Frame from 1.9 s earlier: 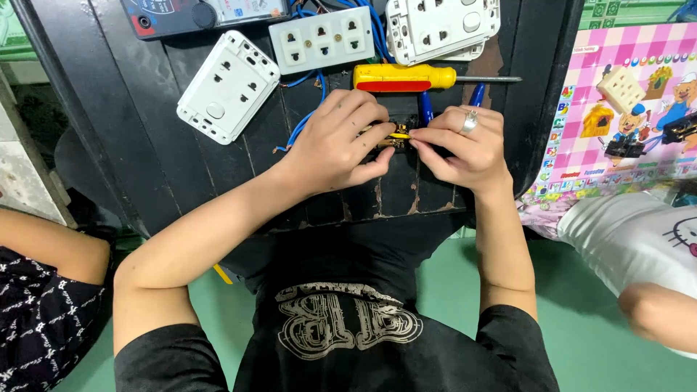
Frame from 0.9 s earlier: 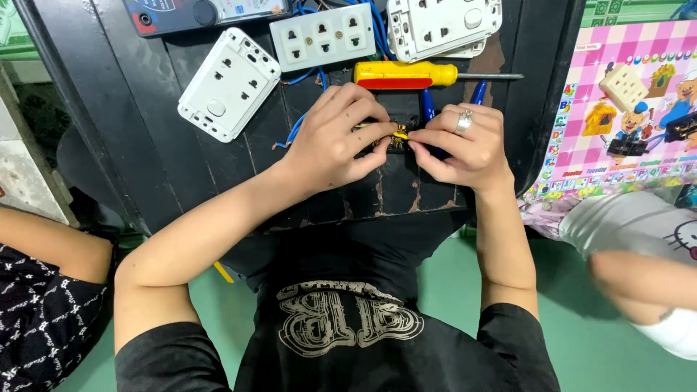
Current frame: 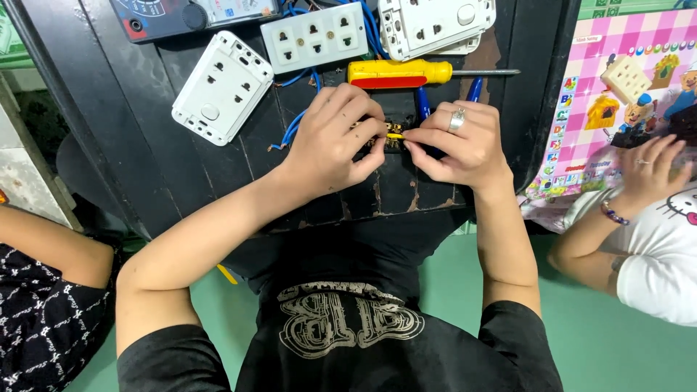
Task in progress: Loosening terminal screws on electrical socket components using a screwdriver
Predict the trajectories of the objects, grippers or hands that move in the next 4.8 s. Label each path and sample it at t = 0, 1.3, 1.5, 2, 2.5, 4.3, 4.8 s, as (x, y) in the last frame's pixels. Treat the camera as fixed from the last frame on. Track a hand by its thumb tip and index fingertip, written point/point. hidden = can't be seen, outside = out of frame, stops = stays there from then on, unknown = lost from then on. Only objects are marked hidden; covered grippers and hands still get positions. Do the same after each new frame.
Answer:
black socket base with brass terminals: (383, 136) (380, 130) (379, 129) (381, 133) (383, 131) (424, 128) hidden
left hand: (383, 128)/(381, 135) (385, 120)/(385, 126) (384, 116)/(384, 122) (385, 131)/(385, 128) (385, 129)/(386, 130) (416, 143)/(414, 126) (423, 127)/(420, 113)

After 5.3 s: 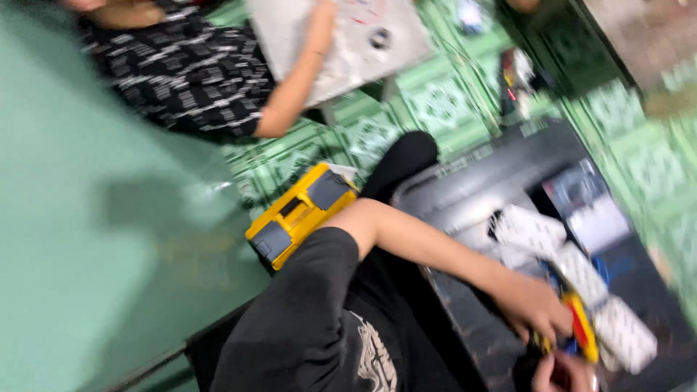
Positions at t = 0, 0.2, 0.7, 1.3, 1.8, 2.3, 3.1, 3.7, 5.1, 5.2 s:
yellow and red screwdriver: (584, 332) (584, 332) (584, 332) (584, 332) (584, 332) (584, 332) (595, 312) outside outside outside
black socket base with brass terminals: hidden hidden (584, 321) (592, 324) (592, 326) (593, 328) (580, 327) (569, 324) (594, 322) (594, 322)
left hand: (528, 341)/(548, 335) (538, 331)/(561, 327) (565, 326)/(580, 318) (572, 326)/(581, 320) (574, 327)/(583, 321) (574, 327)/(583, 322) (565, 332)/(572, 320) (548, 326)/(564, 320) (592, 296)/(601, 291) (597, 290)/(619, 281)
right hand: (554, 353)/(558, 352) (564, 342)/(569, 340) (583, 332)/(578, 335) (587, 337)/(578, 337) (585, 336)/(577, 337) (603, 354)/(595, 351) (615, 339)/(630, 331) (675, 328)/outside (670, 329)/(696, 329) (674, 333)/outside

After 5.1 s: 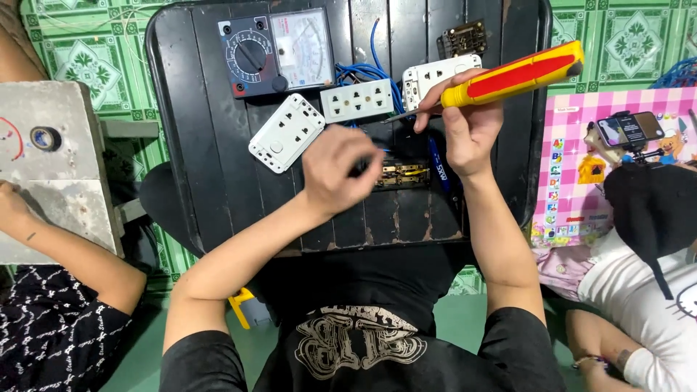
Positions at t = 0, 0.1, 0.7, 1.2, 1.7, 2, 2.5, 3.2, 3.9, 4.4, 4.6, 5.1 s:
yellow and red screwdriver: (499, 83) (503, 78) (505, 79) (501, 76) (482, 85) (488, 93) (517, 95) (483, 120) (453, 127) (440, 132) (438, 141) (435, 170)
left hand: (382, 153)/(374, 149) (378, 145)/(371, 127) (377, 134)/(383, 128) (376, 142)/(380, 133) (364, 131)/(366, 125) (370, 139)/(373, 127) (407, 183)/(404, 168) (405, 180)/(406, 165) stops
right hand: (445, 105)/(456, 81) (449, 104)/(458, 79) (457, 110)/(458, 85) (450, 105)/(458, 79) (458, 99)/(443, 64) (465, 112)/(454, 89) (489, 118)/(476, 96) (439, 148)/(451, 123) (420, 162)/(439, 148) (412, 165)/(428, 154) (410, 172)/(422, 153) (413, 187)/(418, 167)

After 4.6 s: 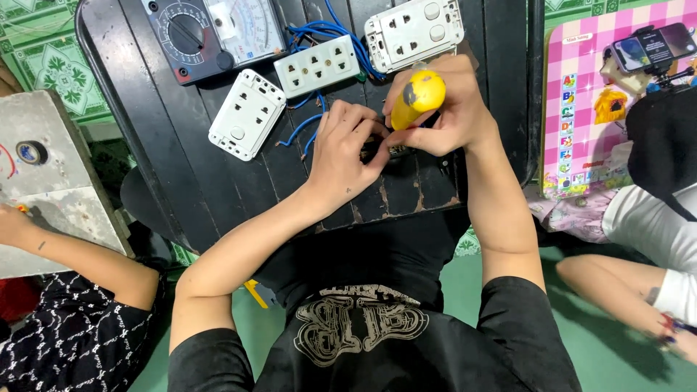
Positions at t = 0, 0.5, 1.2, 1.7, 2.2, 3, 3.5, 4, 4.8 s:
yellow and red screwdriver: (415, 100) (414, 135) (408, 151) (419, 157) (425, 147) (425, 156) (434, 141) (424, 148) (426, 138)
left hand: (386, 144)/(381, 133) (386, 143)/(379, 134) (392, 159)/(386, 129) (385, 154)/(382, 136) (384, 154)/(382, 136) (385, 153)/(383, 138) stops
right hand: (388, 140)/(396, 118) (392, 157)/(392, 135) (406, 160)/(383, 138) (407, 177)/(399, 140) (409, 175)/(409, 130) (414, 171)/(398, 145) (415, 167)/(397, 143) (423, 156)/(398, 137) (411, 162)/(389, 143)

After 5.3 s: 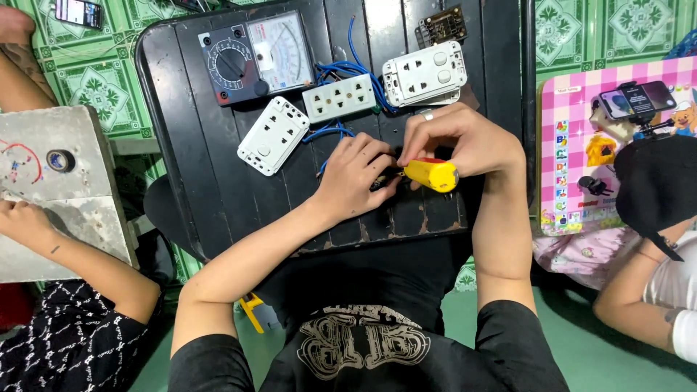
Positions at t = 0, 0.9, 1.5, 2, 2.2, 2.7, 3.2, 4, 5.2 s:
yellow and red screwdriver: (428, 173) (421, 182) (419, 189) (423, 194) (424, 143) (448, 88) (465, 86) (534, 204) (499, 106)
black socket base with brass terminals: (388, 175) (385, 179) (382, 180) (385, 181) (396, 181) (394, 178) (408, 176) stops
left hand: (398, 173)/(388, 167) (406, 180)/(391, 167) (397, 181)/(391, 166) (400, 182)/(393, 167) (405, 189)/(404, 166) (389, 184)/(396, 181) (410, 191)/(416, 178) (402, 185)/(400, 175) (398, 180)/(400, 176)
right hand: (424, 183)/(405, 158) (416, 181)/(400, 167) (429, 176)/(399, 173) (427, 179)/(406, 174) (422, 173)/(417, 141) (419, 146)/(432, 114) (422, 133)/(448, 93) (472, 190)/(508, 170) (451, 115)/(478, 99)

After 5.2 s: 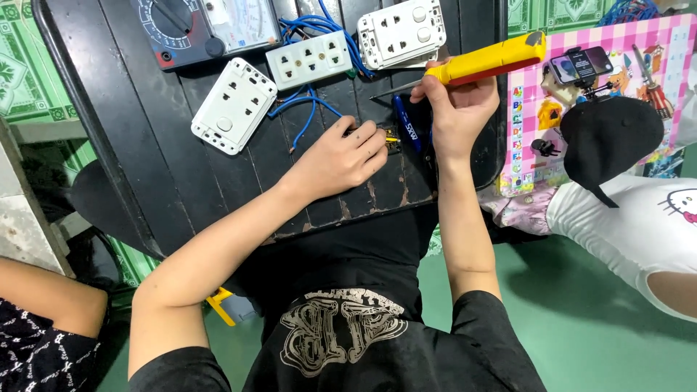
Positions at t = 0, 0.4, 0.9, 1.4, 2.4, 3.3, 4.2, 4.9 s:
yellow and red screwdriver: (474, 68) (479, 68) (517, 133) (512, 125) (475, 159) (462, 158) (452, 160) (472, 161)
left hand: (376, 149)/(378, 145) (380, 154)/(376, 145) (383, 138)/(383, 128) (379, 137)/(386, 138) (383, 152)/(384, 134) (382, 155)/(374, 143) stops
right hand: (427, 79)/(454, 61) (433, 80)/(458, 64) (460, 133)/(489, 111) (454, 132)/(483, 113) (422, 154)/(450, 138) (410, 149)/(437, 131) (406, 159)/(431, 138) (419, 158)/(448, 138)

